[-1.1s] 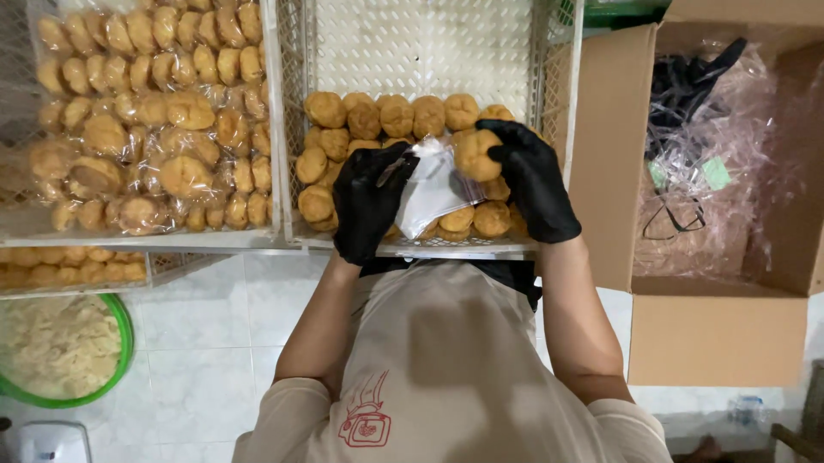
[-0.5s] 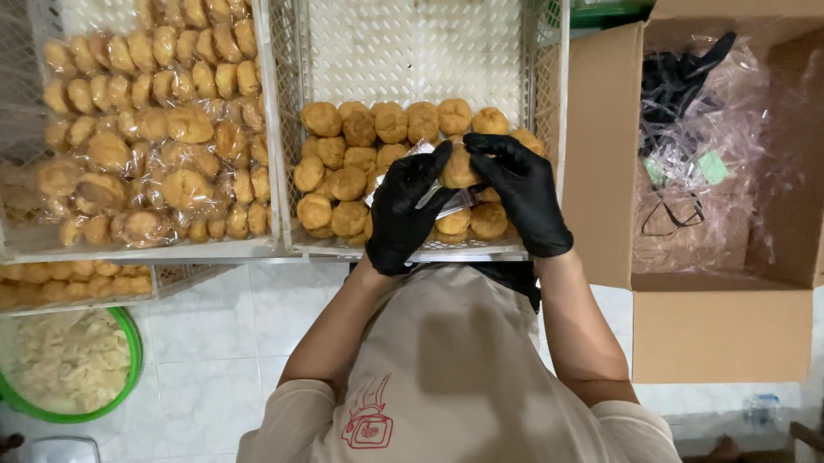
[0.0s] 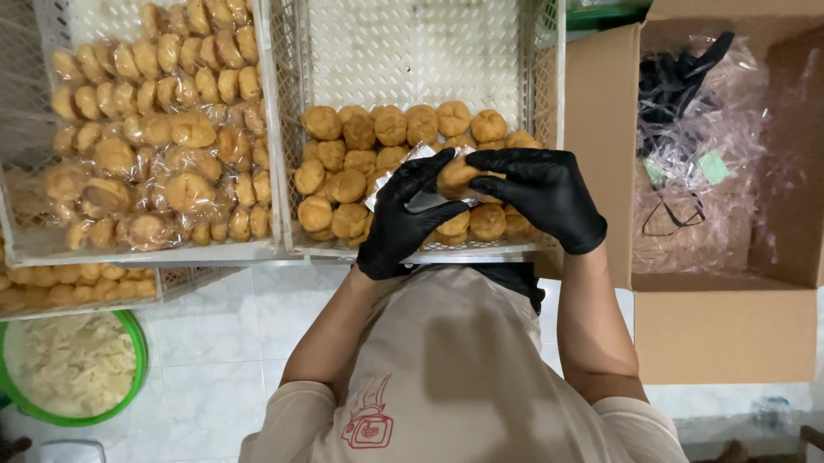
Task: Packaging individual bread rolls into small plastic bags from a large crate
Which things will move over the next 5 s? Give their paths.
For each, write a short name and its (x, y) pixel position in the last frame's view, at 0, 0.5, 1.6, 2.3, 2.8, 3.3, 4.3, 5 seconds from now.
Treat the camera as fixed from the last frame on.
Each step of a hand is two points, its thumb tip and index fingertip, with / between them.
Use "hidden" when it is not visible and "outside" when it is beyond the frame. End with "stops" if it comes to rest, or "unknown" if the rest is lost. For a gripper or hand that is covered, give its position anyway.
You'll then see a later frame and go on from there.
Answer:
golden bread roll: (457, 176) (451, 204) (488, 222) (490, 216) (456, 215) (449, 212) (272, 186) (240, 203)
small clear plastic bag: (449, 184) (453, 205) (489, 217) (492, 212) (461, 205) (451, 204) (272, 183) (240, 202)
left hand: (469, 201)/(448, 157) (480, 210)/(468, 177) (506, 213)/(504, 173) (489, 192)/(502, 166) (456, 202)/(462, 169) (457, 189)/(462, 172) (309, 196)/(265, 145) (404, 172)/(400, 155)
right hand: (473, 188)/(472, 163) (478, 201)/(477, 197) (620, 187)/(644, 176) (519, 212)/(526, 193) (470, 208)/(486, 183) (462, 208)/(472, 187) (453, 146)/(450, 136) (465, 143)/(476, 111)

